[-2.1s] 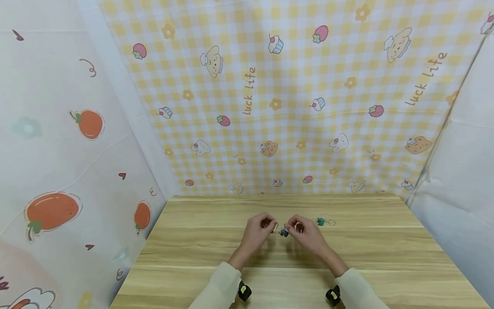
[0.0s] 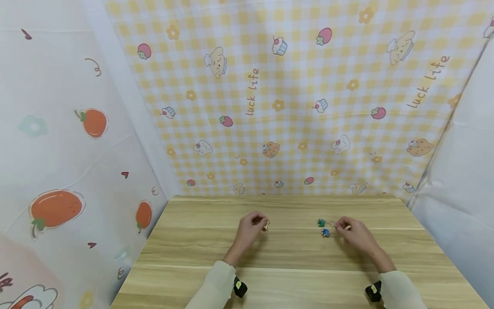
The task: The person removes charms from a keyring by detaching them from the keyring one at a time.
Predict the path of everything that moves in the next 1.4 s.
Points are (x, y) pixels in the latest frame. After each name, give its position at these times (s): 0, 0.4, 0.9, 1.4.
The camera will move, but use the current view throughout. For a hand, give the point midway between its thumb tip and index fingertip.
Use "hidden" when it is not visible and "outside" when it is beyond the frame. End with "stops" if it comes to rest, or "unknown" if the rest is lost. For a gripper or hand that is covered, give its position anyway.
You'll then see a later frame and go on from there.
silver key on a keyring: (266, 226) (263, 227) (257, 230) (253, 230)
left hand: (266, 222) (260, 222) (251, 225) (247, 229)

